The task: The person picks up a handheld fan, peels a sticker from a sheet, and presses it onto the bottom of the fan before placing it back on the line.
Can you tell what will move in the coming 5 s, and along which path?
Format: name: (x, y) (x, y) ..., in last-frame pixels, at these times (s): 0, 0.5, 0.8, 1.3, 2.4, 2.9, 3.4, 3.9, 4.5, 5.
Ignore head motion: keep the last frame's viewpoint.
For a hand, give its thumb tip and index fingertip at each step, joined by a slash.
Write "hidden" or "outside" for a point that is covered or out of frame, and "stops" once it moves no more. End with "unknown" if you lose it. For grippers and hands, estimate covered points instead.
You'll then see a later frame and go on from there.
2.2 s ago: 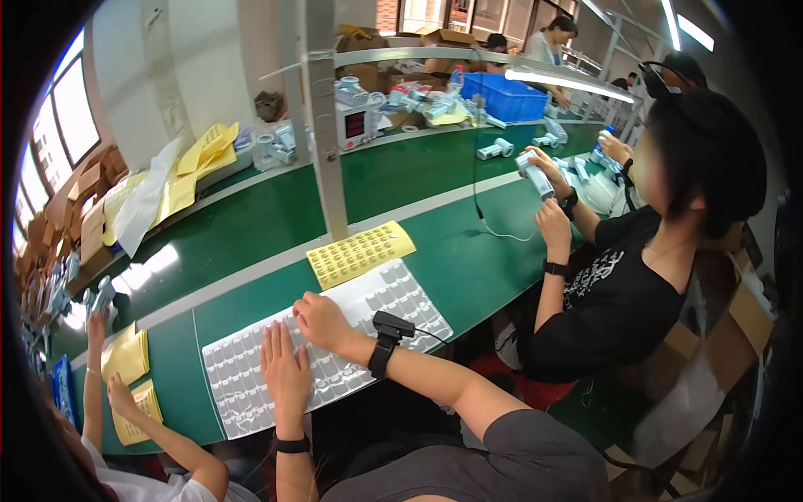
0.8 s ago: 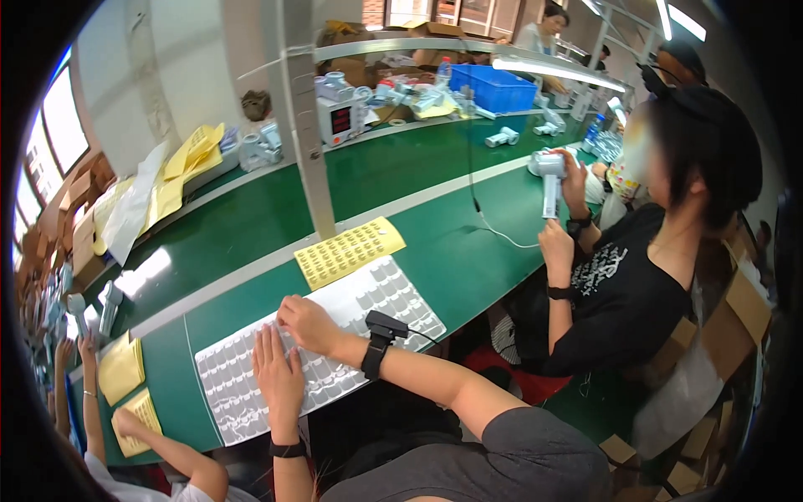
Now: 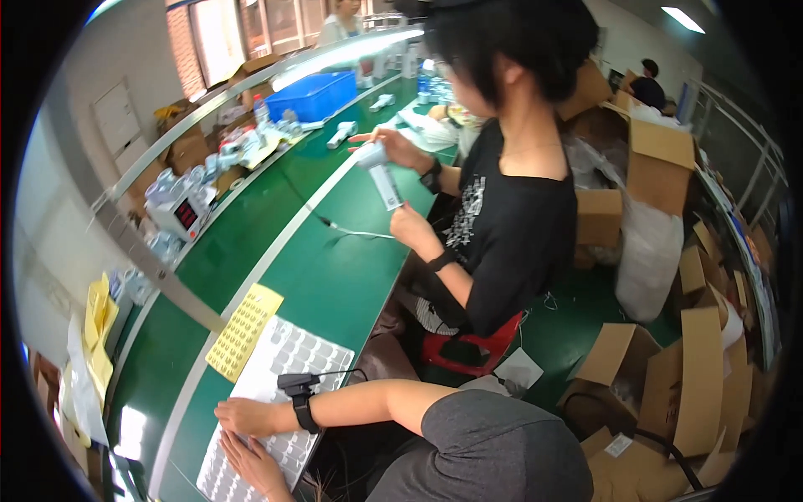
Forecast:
light blue handheld fan: (114, 481) (114, 481) (114, 481) (114, 481) (127, 437) (116, 445) (126, 457) (146, 459) (157, 461) (168, 457)
small grey sticker: hidden hidden hidden (226, 412) (238, 409) (227, 410) (208, 422) (211, 439) stops
left hand: (249, 439)/(223, 429) (252, 432)/(225, 426) (252, 433)/(226, 427) (254, 432)/(229, 425) (148, 455)/(142, 465) (108, 418)/(105, 431) (197, 461)/(185, 420) (214, 463)/(198, 420) (215, 462)/(199, 421) (212, 446)/(201, 423)
right hand: (238, 430)/(236, 425) (235, 413)/(233, 411) (234, 414)/(234, 412) (220, 406)/(216, 387) (239, 401)/(234, 398) (229, 404)/(223, 399) (201, 414)/(195, 386) (208, 430)/(203, 400) stops

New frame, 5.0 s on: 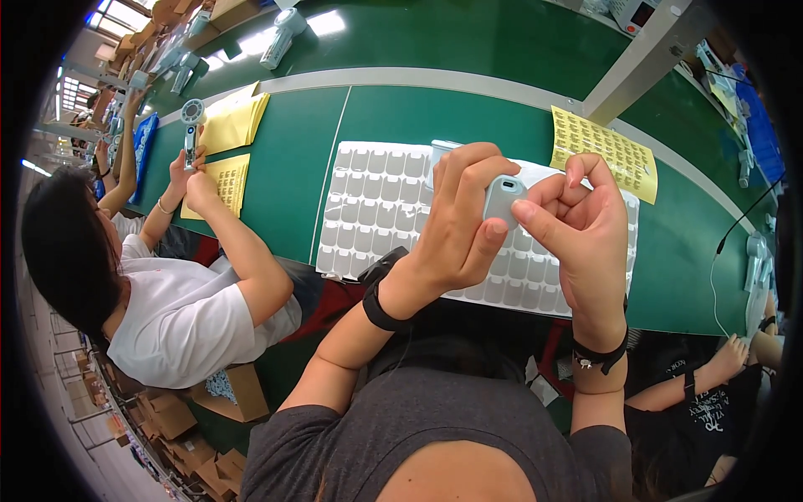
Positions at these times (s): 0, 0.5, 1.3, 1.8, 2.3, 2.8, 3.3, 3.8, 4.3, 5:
light blue handheld fan: (494, 195) (466, 168) (513, 40) (528, 47) (528, 47) (528, 47) (528, 47) hidden hidden hidden
light blue handheld fan: (284, 38) (284, 38) (284, 38) (324, 13) (410, 33) (470, 131) (508, 177) (516, 183) (519, 183) (526, 181)
small grey sticker: hidden hidden hidden hidden hidden (496, 203) (543, 203) (522, 203) stops
left hand: (503, 221)/(506, 165) (509, 224)/(523, 174) (334, 37)/(293, 41) (327, 5)/(299, 7) (423, 41)/(384, 22) (470, 151)/(467, 112) (500, 217)/(514, 154) (520, 233)/(526, 164) (527, 224)/(526, 170) (527, 223)/(529, 175)
right hand: (522, 206)/(569, 181) (519, 208)/(546, 167) (514, 60)/(508, 59) (509, 182)/(506, 166) (503, 206)/(503, 196) (499, 203)/(501, 198) (562, 197)/(572, 160) (540, 193)/(572, 166) (542, 197)/(576, 174) (539, 197)/(575, 176)

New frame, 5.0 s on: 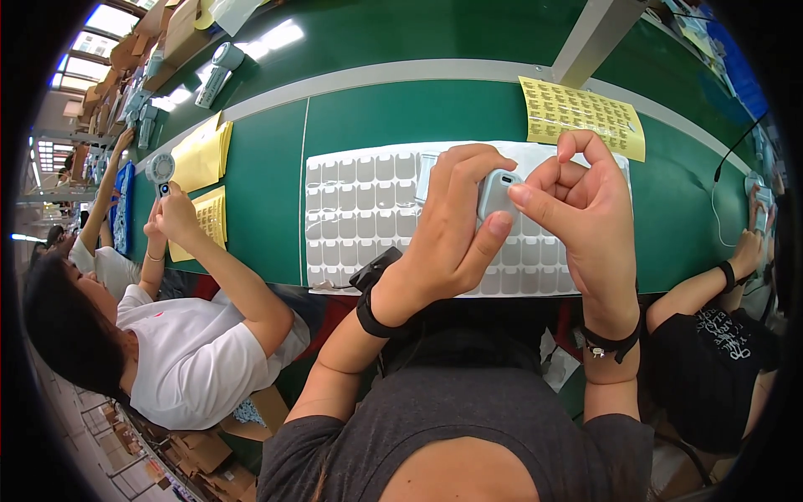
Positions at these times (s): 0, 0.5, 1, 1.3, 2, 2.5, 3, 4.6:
light blue handheld fan: (492, 193) (490, 195) (479, 125) (487, 20) (493, 23) (493, 23) (493, 23) hidden
light blue handheld fan: (220, 73) (220, 73) (220, 73) (243, 57) (262, 47) (282, 91) (334, 181) (395, 262)
small grey sticker: hidden hidden hidden hidden hidden (459, 190) (456, 192) (465, 245)
left hand: (509, 216)/(505, 164) (509, 218)/(505, 168) (449, 152)/(415, 88) (275, 50)/(255, 57) (261, 58)/(238, 64) (300, 60)/(253, 70) (395, 182)/(326, 136) (484, 284)/(456, 189)
right hand: (518, 187)/(554, 156) (514, 186)/(544, 158) (531, 99)/(513, 101) (481, 33)/(475, 31) (467, 178)/(460, 162) (456, 188)/(456, 179) (449, 190)/(452, 183) (482, 231)/(531, 194)

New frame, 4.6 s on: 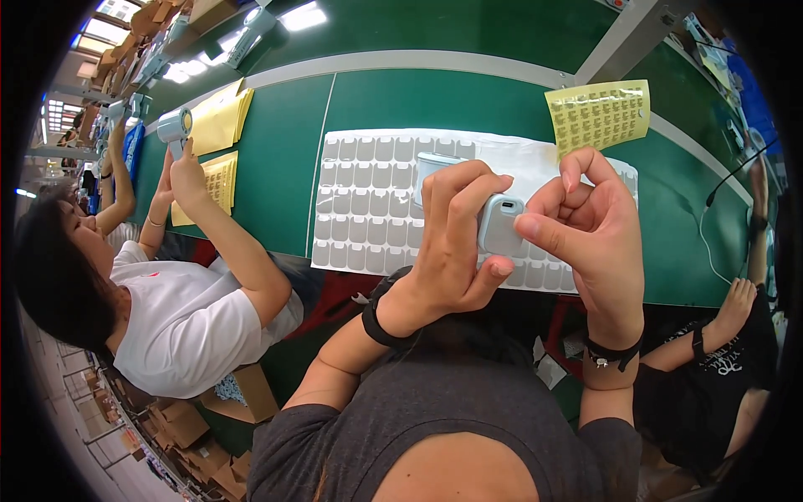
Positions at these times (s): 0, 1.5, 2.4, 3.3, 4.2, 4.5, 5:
light blue handheld fan: (489, 213) (513, 22) (550, 41) stops
light blue handheld fan: (248, 35) (285, 20) (337, 54) (427, 175) (478, 218) (482, 219) (489, 213)
small grey sticker: hidden hidden hidden (502, 212) (505, 246) (502, 245) (502, 235)
left hand: (519, 271)/(499, 176) (309, 33)/(277, 32) (335, 14)/(307, 12) (471, 191)/(428, 148) (492, 294)/(501, 189) (498, 295)/(503, 191) (517, 264)/(508, 192)
right hand: (524, 218)/(571, 189) (513, 61)/(507, 50) (504, 214)/(505, 196) (510, 213)/(510, 205) (514, 246)/(545, 192) (512, 248)/(558, 193) (516, 239)/(566, 193)

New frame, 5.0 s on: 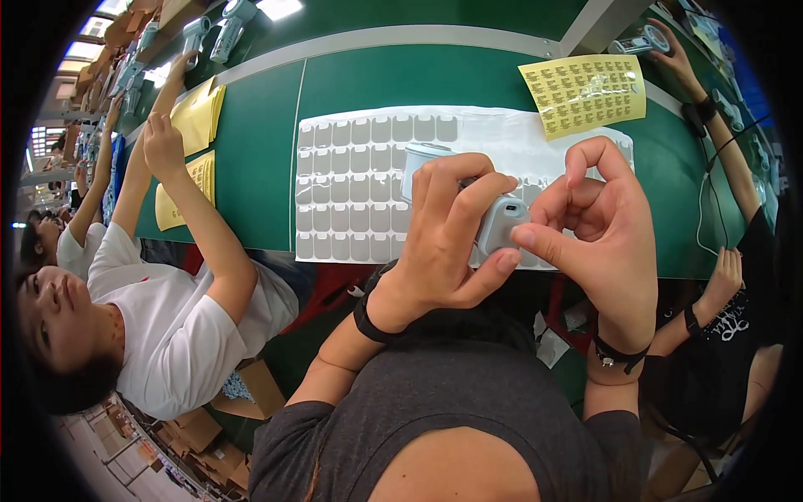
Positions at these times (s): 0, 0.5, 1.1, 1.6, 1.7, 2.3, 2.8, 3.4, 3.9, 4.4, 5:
light blue handheld fan: (489, 216) (468, 216) outside (534, 3) stops
light blue handheld fan: (232, 29) (232, 29) (232, 29) outside outside (392, 60) (501, 175) (511, 187) (515, 188) (512, 186) (515, 181)
small grey sticker: hidden hidden hidden hidden hidden (531, 198) (556, 217) (522, 203) (520, 200) (514, 198) (512, 197)
left hand: (520, 259)/(506, 179) (509, 267)/(494, 166) (274, 23)/(241, 30) (269, 18)/(247, 26) outside/(241, 13) (388, 50)/(341, 25) (524, 252)/(518, 130) (531, 252)/(528, 147) (528, 230)/(528, 149) (522, 212)/(522, 152) (521, 210)/(522, 153)
right hand: (518, 233)/(573, 180) (517, 254)/(488, 205) (536, 27)/(508, 16) (574, 108)/(562, 88) (552, 177)/(545, 159) (530, 199)/(533, 188) (572, 217)/(583, 202) (542, 194)/(578, 159) (538, 194)/(578, 160) (533, 195)/(580, 163) (528, 195)/(575, 164)

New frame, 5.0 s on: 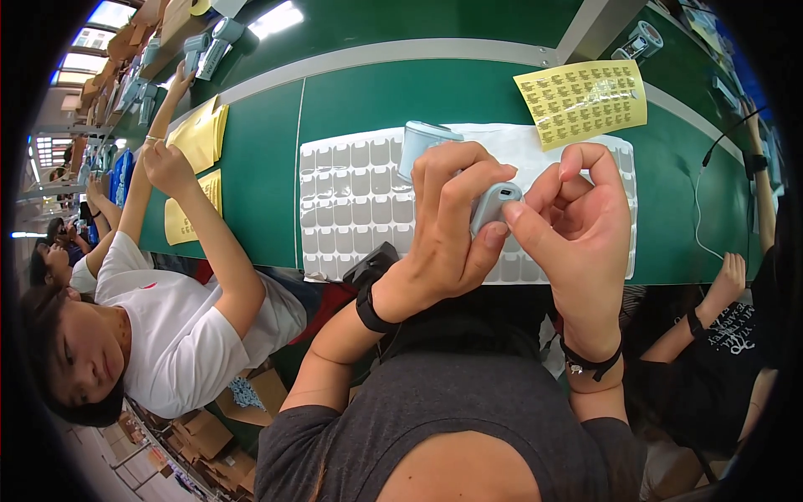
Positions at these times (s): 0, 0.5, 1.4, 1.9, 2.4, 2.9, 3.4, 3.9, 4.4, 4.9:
light blue handheld fan: (484, 198) (471, 184) outside (554, 22) stops
light blue handheld fan: (220, 48) (220, 48) (243, 27) (263, 21) (273, 45) (539, 280) (538, 250) (530, 255) (530, 254) (528, 261)
small grey sticker: hidden hidden hidden hidden (549, 208) (543, 211) (541, 260) (531, 259) (527, 253) (525, 255)
left hand: (506, 223)/(504, 167) (502, 215)/(505, 164) (249, 52)/(223, 65) (257, 45)/(244, 57) (212, 6)/(213, 10) (517, 281)/(492, 166) (529, 319)/(542, 201) (533, 311)/(539, 204) (542, 288)/(540, 203) (531, 272)/(537, 208)
right hand: (509, 209)/(557, 174) (512, 194)/(540, 163) (508, 23)/(503, 10) (564, 185)/(562, 159) (544, 215)/(546, 202) (555, 214)/(561, 209) (560, 251)/(593, 207) (548, 254)/(595, 205) (546, 249)/(596, 210) (543, 253)/(593, 213)

